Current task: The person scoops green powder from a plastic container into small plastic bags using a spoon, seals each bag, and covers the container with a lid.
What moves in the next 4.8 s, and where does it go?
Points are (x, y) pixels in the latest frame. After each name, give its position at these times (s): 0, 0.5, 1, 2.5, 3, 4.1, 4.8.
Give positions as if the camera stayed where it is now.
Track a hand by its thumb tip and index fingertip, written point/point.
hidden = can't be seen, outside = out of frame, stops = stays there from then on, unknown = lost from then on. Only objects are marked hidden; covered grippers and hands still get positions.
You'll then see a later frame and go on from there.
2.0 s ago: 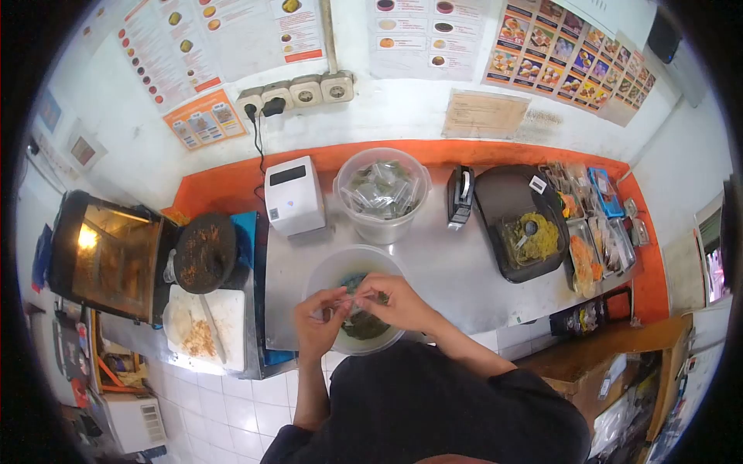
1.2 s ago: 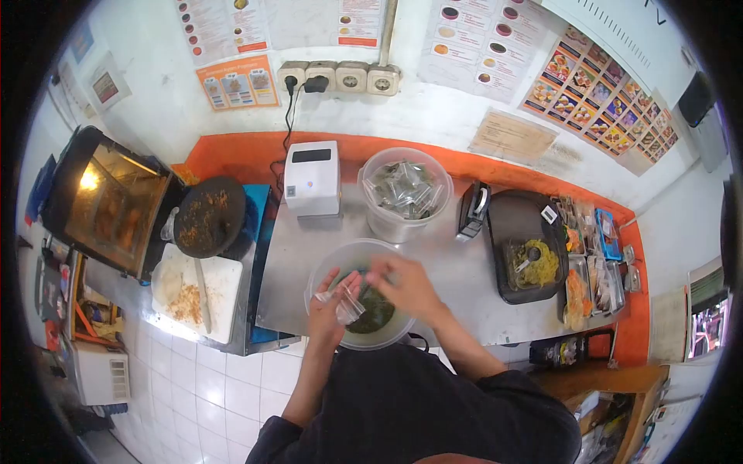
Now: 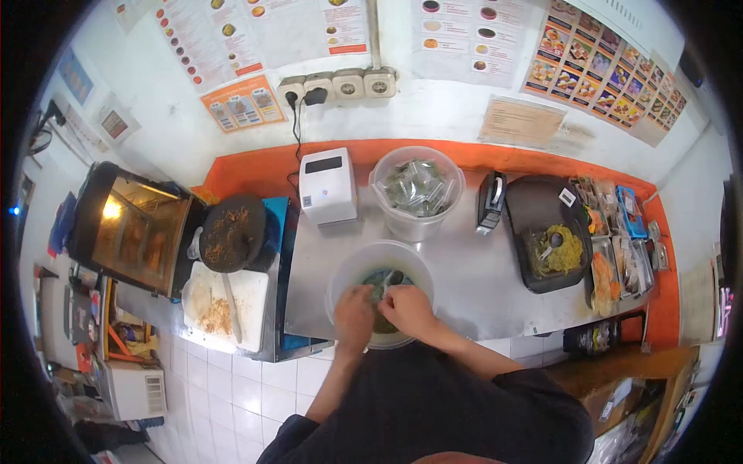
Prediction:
metal spoon: (395, 278) (395, 278) hidden (382, 299) (384, 306) (375, 291) (384, 293)
small clear zip bag: (382, 289) (372, 291) (356, 305) (337, 337) (337, 335) (319, 307) (370, 303)
left hand: (371, 297)/(374, 290) (366, 303)/(367, 295) (348, 313)/(348, 301) (347, 341)/(344, 324) (349, 342)/(345, 321) (335, 318)/(323, 291) (380, 307)/(370, 285)
right hand: (382, 300)/(391, 302) (376, 307)/(381, 307) (368, 309)/(370, 303) (392, 301)/(391, 302) (398, 306)/(393, 309) (402, 288)/(398, 287) (423, 296)/(413, 289)

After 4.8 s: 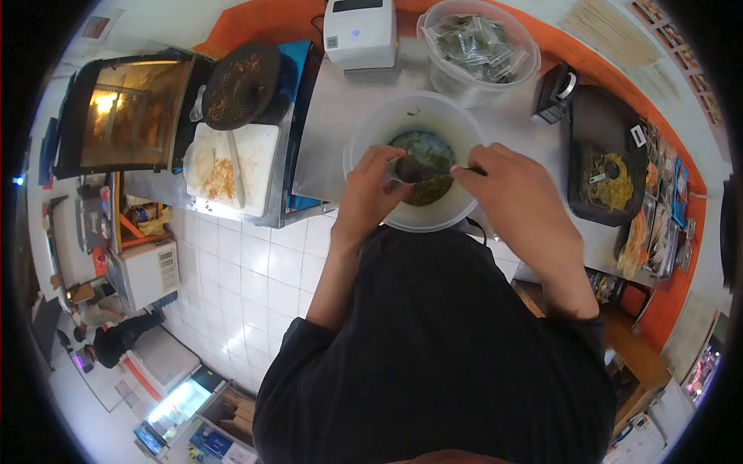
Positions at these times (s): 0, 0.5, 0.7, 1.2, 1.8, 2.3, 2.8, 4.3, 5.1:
metal spoon: (427, 171) hidden hidden hidden hidden hidden hidden hidden (411, 136)
small clear zip bag: (401, 176) (408, 180) (409, 181) (401, 179) (388, 165) (468, 61) (468, 61) hidden hidden
small clear zip bag: hidden hidden hidden hidden hidden (353, 179) (390, 170) (351, 185) (355, 218)
left hand: (412, 183)/(404, 151) (397, 198)/(389, 153) (393, 184)/(385, 152) (396, 179)/(392, 147) (360, 168)/(351, 151) (338, 170)/(347, 125) (345, 166)/(345, 152) (357, 188)/(348, 167) (366, 230)/(366, 203)
right hand: (481, 189)/(468, 174) (412, 190)/(405, 165) (420, 180)/(422, 171) (408, 176)/(412, 170) (419, 149)/(420, 145) (367, 174)/(369, 164) (417, 151)/(415, 149) (355, 173)/(359, 158) (418, 143)/(417, 140)

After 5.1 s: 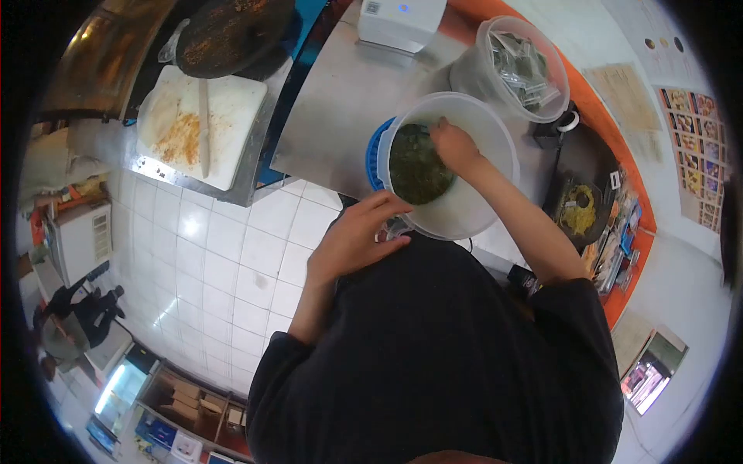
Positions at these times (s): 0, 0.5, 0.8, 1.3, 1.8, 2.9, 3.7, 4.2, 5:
metal spoon: (427, 133) (421, 178) (426, 172) (416, 157) (449, 161) hidden (447, 148) stops
small clear zip bag: (395, 226) (396, 225) (373, 213) (380, 191) (440, 184) (475, 182) (487, 206) (473, 191) (559, 100)
left hand: (408, 242)/(411, 212) (406, 241)/(410, 212) (383, 236)/(384, 193) (390, 208)/(383, 161) (441, 198)/(461, 161) (481, 213)/(487, 174) (489, 209)/(491, 190) (452, 188)/(449, 163) (424, 191)/(426, 123)
right hand: (434, 143)/(432, 139) (438, 192)/(432, 190) (444, 180)/(434, 176) (452, 168)/(439, 161) (501, 185)/(491, 177) (490, 197)/(492, 188) (508, 213)/(510, 206) (534, 181)/(534, 175) (436, 196)/(430, 174)

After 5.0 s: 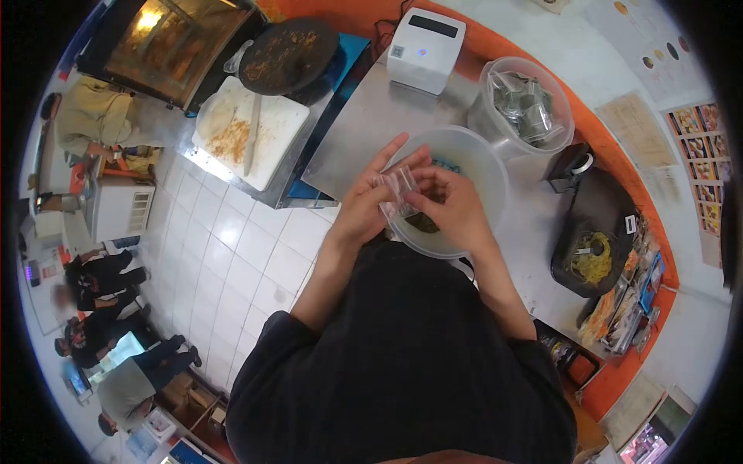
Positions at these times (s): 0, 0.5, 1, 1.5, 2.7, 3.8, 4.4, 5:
metal spoon: (451, 178) (451, 178) (451, 178) hidden (448, 200) (438, 190) (452, 191) (462, 204)
small clear zip bag: (399, 191) (449, 187) (448, 183) (421, 183) (390, 229) (355, 196) (377, 178) (431, 202)
left hand: (397, 189)/(405, 136) (425, 205)/(422, 185) (420, 201)/(426, 190) (404, 188)/(408, 177) (382, 235)/(393, 206) (360, 206)/(363, 174) (387, 185)/(398, 152) (444, 208)/(455, 178)
right hand: (409, 197)/(409, 179) (450, 198)/(453, 201) (427, 198)/(433, 198) (425, 188)/(431, 187) (453, 203)/(452, 204) (446, 191)/(443, 188) (474, 196)/(471, 193) (512, 239)/(507, 222)

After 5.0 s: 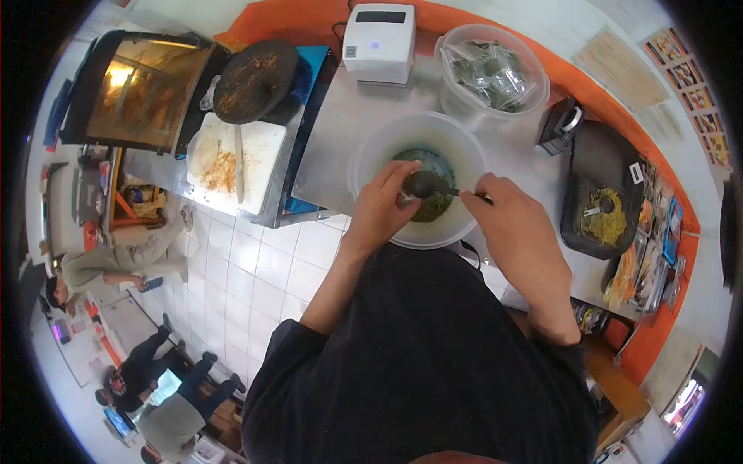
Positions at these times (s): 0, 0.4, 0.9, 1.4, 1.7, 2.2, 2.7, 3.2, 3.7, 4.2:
metal spoon: (441, 188) (427, 174) (411, 160) stops
small clear zip bag: (409, 193) (412, 203) (446, 207) (466, 204) (456, 200) (430, 190) (395, 181) (472, 70) stops
left hand: (415, 197)/(418, 164) (416, 219)/(407, 161) (435, 209)/(431, 183) (461, 211)/(459, 184) (452, 206)/(453, 178) (417, 189)/(419, 165) (364, 173)/(366, 161) (355, 158)/(351, 127) (357, 170)/(360, 145) unknown
right hand: (482, 216)/(474, 198) (427, 214)/(422, 192) (469, 208)/(465, 197) (482, 205)/(481, 199) (476, 206)/(476, 199) (441, 190)/(444, 186) (402, 174)/(407, 171) (473, 110)/(480, 103) (420, 169)/(424, 174) (421, 173)/(422, 171)

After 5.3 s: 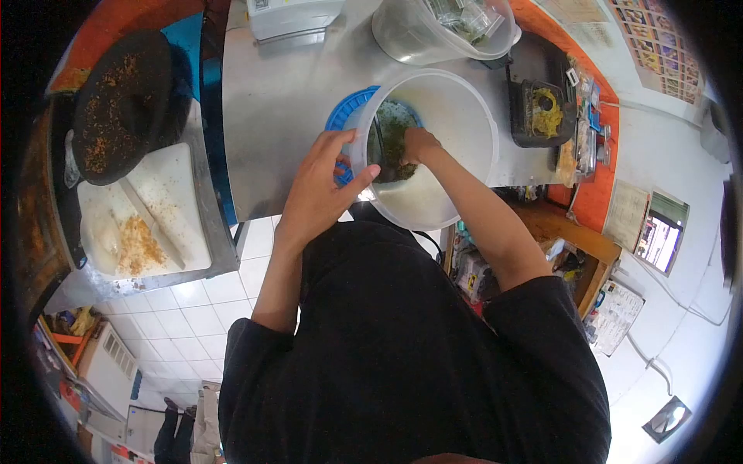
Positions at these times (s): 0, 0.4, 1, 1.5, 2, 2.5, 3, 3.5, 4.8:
translucent plastic tub of green powder: (425, 148) (426, 149) (400, 139) (400, 139) (400, 139) (400, 139) (400, 139) (400, 139) hidden
green leaf scrap: (403, 160) (400, 160) (427, 136) (538, 211) hidden hidden hidden hidden hidden
bunch of empty clear zip bags: hidden hidden hidden hidden (545, 260) (545, 260) (545, 260) (544, 260) (591, 197)
left hand: (378, 170)/(358, 135) (377, 170)/(357, 135) (362, 169)/(348, 126) (503, 129)/(518, 79) (562, 229)/(562, 206) (577, 217)/(578, 201) (585, 233)/(591, 223) (524, 214)/(517, 202) (594, 200)/(596, 191)
right hand: (405, 163)/(410, 145) (403, 165)/(408, 150) (425, 148)/(432, 137) (538, 214)/(532, 215) (541, 208)/(538, 212) (545, 215)/(546, 214) (571, 207)/(568, 196) (549, 247)/(543, 260) (595, 196)/(592, 190)

